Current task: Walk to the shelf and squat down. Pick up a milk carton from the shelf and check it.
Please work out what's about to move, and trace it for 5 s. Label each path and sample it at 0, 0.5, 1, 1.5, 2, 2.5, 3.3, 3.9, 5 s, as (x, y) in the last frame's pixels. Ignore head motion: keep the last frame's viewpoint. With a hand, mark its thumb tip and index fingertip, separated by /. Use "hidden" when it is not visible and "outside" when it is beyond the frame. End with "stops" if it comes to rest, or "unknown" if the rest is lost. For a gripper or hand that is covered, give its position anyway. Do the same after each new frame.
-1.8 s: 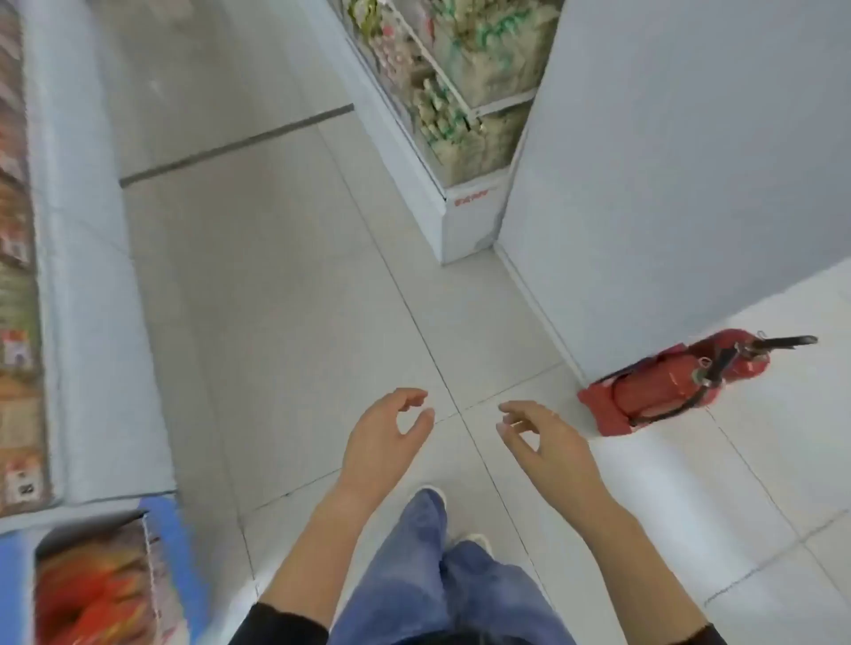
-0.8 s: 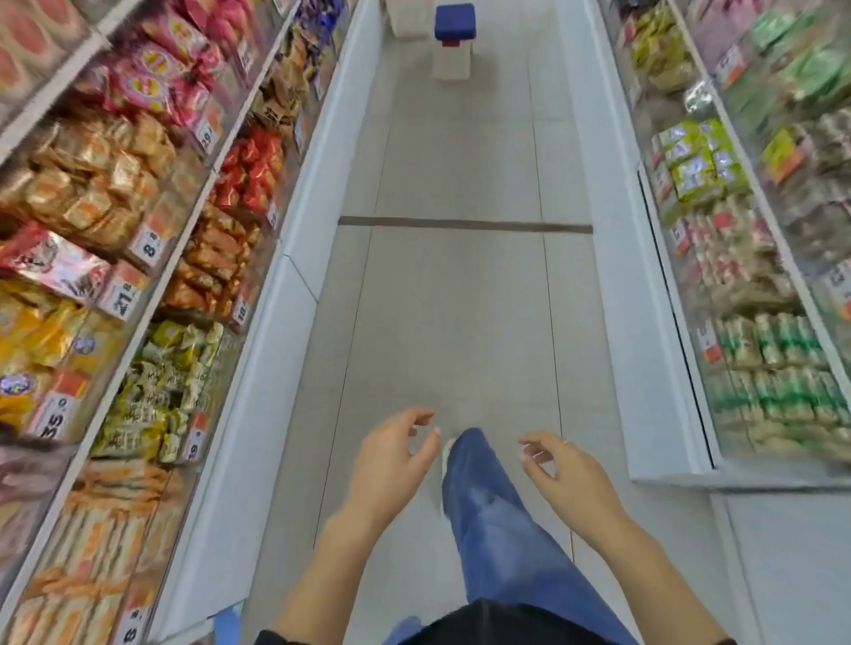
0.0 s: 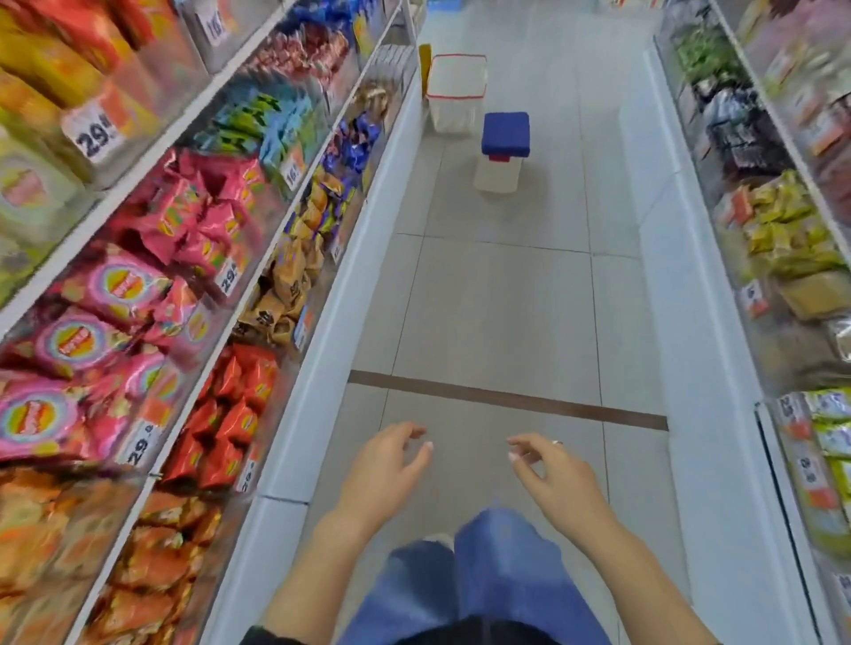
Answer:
left hand: (428, 440)/(426, 426) (458, 189)/(458, 189) (450, 79)/(448, 83) (454, 3)/(453, 6) outside outside (406, 77)/(406, 82) (405, 83)/(405, 77) (417, 87)/(416, 77)
right hand: (512, 456)/(504, 444) (518, 188)/(514, 187) (494, 69)/(489, 70) (490, 15)/(486, 19) outside outside (412, 62)/(408, 65) (409, 64)/(410, 61) (420, 64)/(419, 60)

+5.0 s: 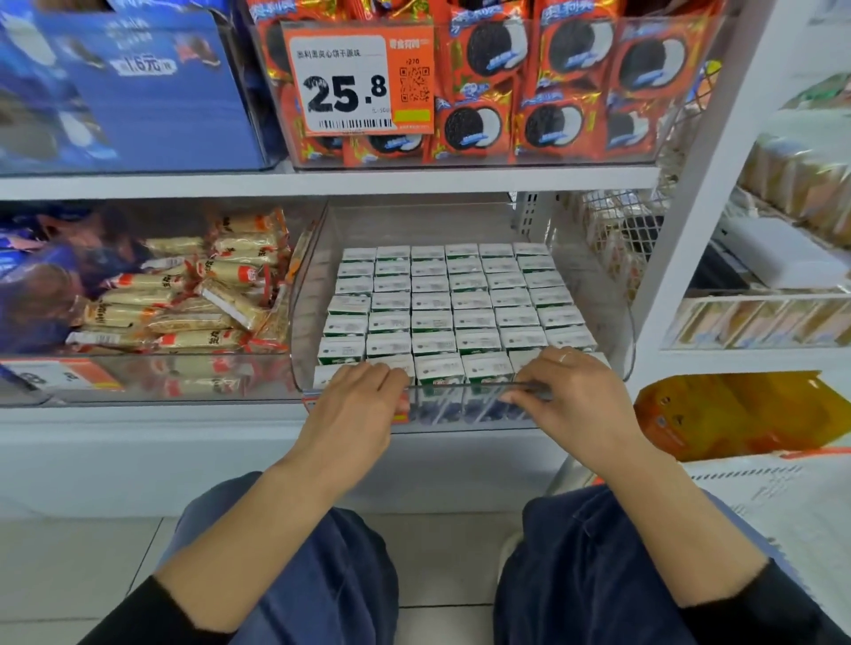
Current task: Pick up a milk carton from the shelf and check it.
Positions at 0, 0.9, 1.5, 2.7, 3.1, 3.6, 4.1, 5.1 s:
small white and green grape drink carton: (330, 376) (348, 381) (350, 371) (352, 309) (336, 292) (342, 300) (340, 299) (312, 301)
left hand: (373, 424)/(391, 403) (310, 323)/(293, 309) (310, 322)/(295, 305) (351, 330)/(327, 270) (325, 306)/(305, 271) (312, 330)/(293, 282) (308, 328)/(292, 283) (286, 275)/(258, 251)
right hand: (507, 399)/(521, 388) (337, 380)/(334, 358) (334, 371)/(333, 353) (344, 304)/(353, 266) (342, 296)/(342, 251) (350, 314)/(352, 236) (347, 322)/(346, 246) (333, 339)/(328, 313)

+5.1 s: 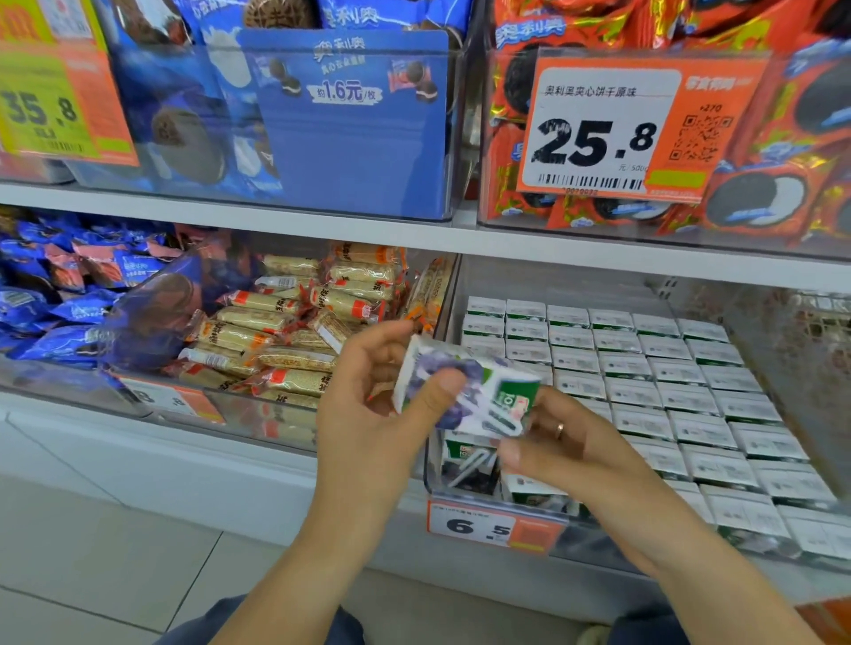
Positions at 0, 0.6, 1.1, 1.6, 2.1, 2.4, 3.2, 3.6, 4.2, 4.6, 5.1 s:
small white and green grape drink carton: (468, 388) (521, 393) (514, 421) (474, 455) (479, 477) stops
small white and green grape drink carton: (464, 428) (464, 428) (464, 428) (464, 428) (464, 428) (465, 436) (534, 392) (545, 416) (538, 404) (547, 417) (536, 406)
left hand: (466, 370)/(423, 323) (524, 447)/(497, 345) (432, 415)/(434, 365) (429, 410)/(428, 362) (429, 410)/(426, 361) (430, 409)/(427, 359) (415, 371)/(436, 347) (514, 405)/(514, 367) (529, 427)/(510, 371) (540, 442)/(511, 385) (531, 427)/(518, 374)
right hand: (500, 452)/(484, 404) (550, 388)/(539, 387) (524, 446)/(526, 379) (459, 478)/(454, 412) (473, 442)/(463, 418) (454, 438)/(458, 404) (550, 345)/(553, 360) (573, 374)/(555, 380) (561, 395)/(550, 332) (543, 394)/(556, 341) (538, 403)/(563, 325)

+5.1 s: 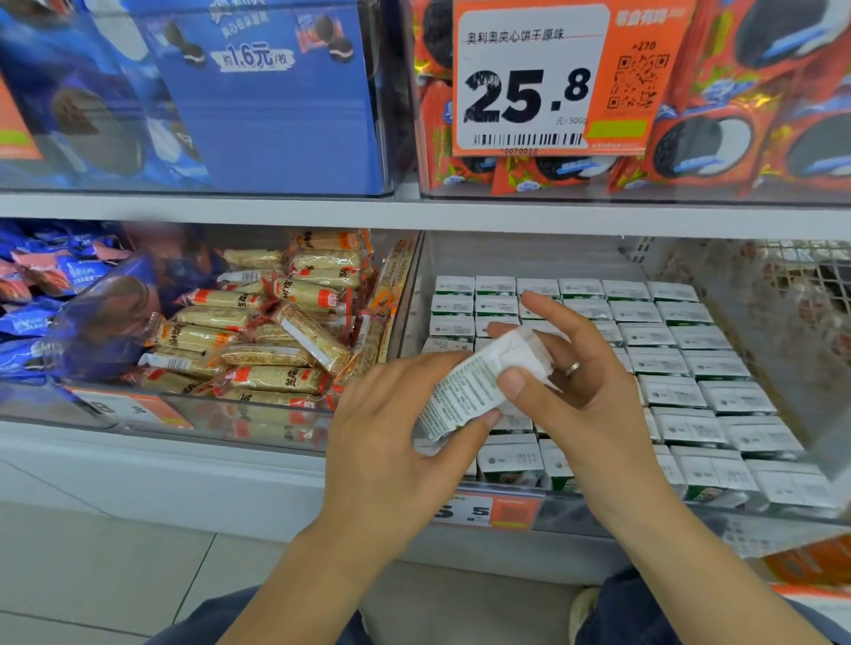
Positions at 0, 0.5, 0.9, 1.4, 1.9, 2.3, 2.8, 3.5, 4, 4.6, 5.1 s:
small white and green grape drink carton: (484, 384) (445, 346) (484, 344) (475, 355) (455, 356) (481, 366) (490, 401) (528, 357) (478, 388) (456, 374) (433, 403)
left hand: (491, 405)/(475, 351) (459, 386)/(446, 328) (408, 344)/(427, 304) (413, 346)/(442, 324) (393, 346)/(434, 332) (440, 392)/(441, 301) (451, 403)/(458, 340) (486, 404)/(474, 346) (492, 435)/(456, 346) (411, 378)/(405, 323) (408, 385)/(408, 329)
right hand: (492, 380)/(517, 297) (452, 408)/(458, 348) (482, 393)/(504, 338) (477, 410)/(510, 320) (479, 414)/(495, 331) (514, 398)/(515, 348) (488, 413)/(529, 331) (525, 386)/(548, 285) (467, 431)/(473, 338) (459, 395)/(487, 347) (438, 426)/(449, 372)

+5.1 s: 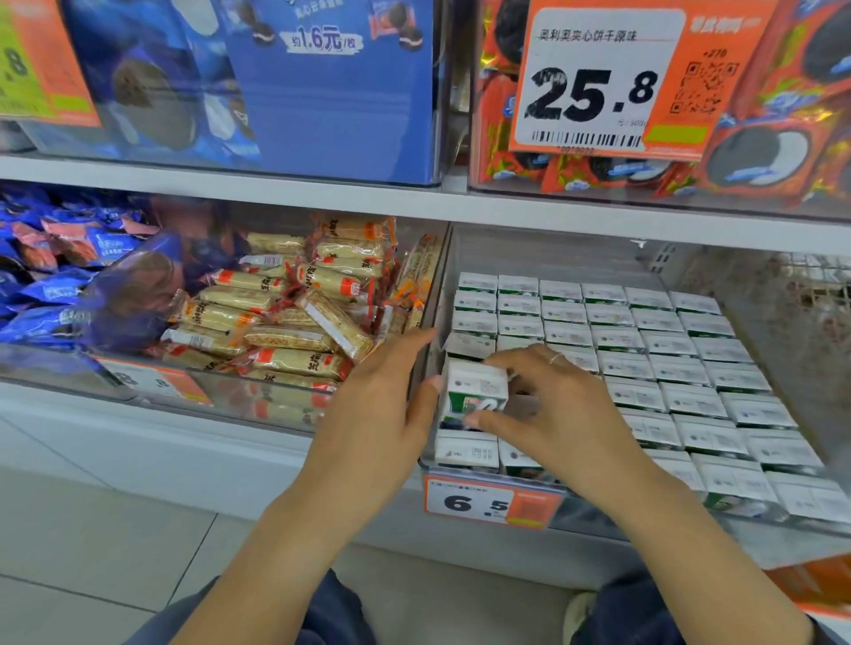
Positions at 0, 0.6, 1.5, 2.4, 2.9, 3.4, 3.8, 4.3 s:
small white and green grape drink carton: (475, 391) (471, 410) stops
small white and green grape drink carton: hidden (466, 375) (553, 358) (536, 367) (538, 351) (535, 351) (526, 346) (498, 365)
left hand: (438, 374)/(440, 320) (433, 370)/(434, 316) (488, 370)/(479, 317) (524, 402)/(507, 335) (528, 392)/(505, 321) (540, 408)/(511, 316) (519, 380)/(493, 312) (516, 399)/(509, 319)
right hand: (463, 418)/(475, 366) (472, 374)/(471, 348) (582, 316)/(575, 341) (558, 366)/(546, 323) (578, 357)/(558, 319) (574, 338)/(562, 346) (638, 340)/(542, 363) (523, 419)/(514, 324)

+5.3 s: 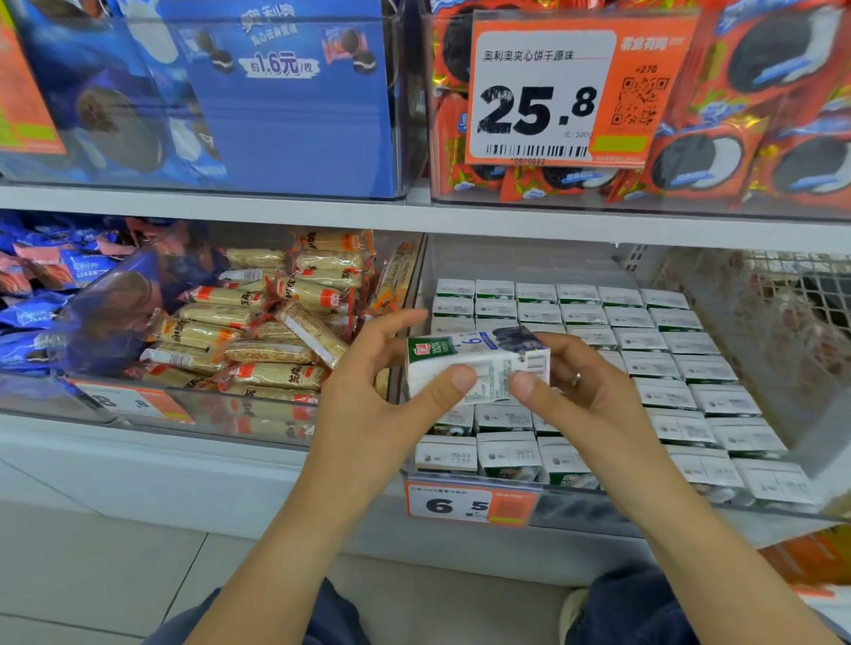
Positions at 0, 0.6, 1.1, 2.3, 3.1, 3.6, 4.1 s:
small white and green grape drink carton: (477, 364) (467, 360) (455, 344) (453, 384) (453, 384) hidden hidden
small white and green grape drink carton: hidden hidden hidden (447, 350) (527, 379) (535, 381) (537, 372)
left hand: (472, 380)/(438, 311) (479, 382)/(469, 316) (423, 373)/(400, 315) (420, 369)/(396, 312) (441, 348)/(444, 324) (518, 388)/(495, 355) (478, 399)/(510, 358)
right hand: (509, 385)/(510, 344) (465, 395)/(466, 308) (449, 365)/(447, 303) (439, 360)/(450, 332) (562, 339)/(543, 356) (590, 354)/(557, 344) (613, 349)/(565, 337)

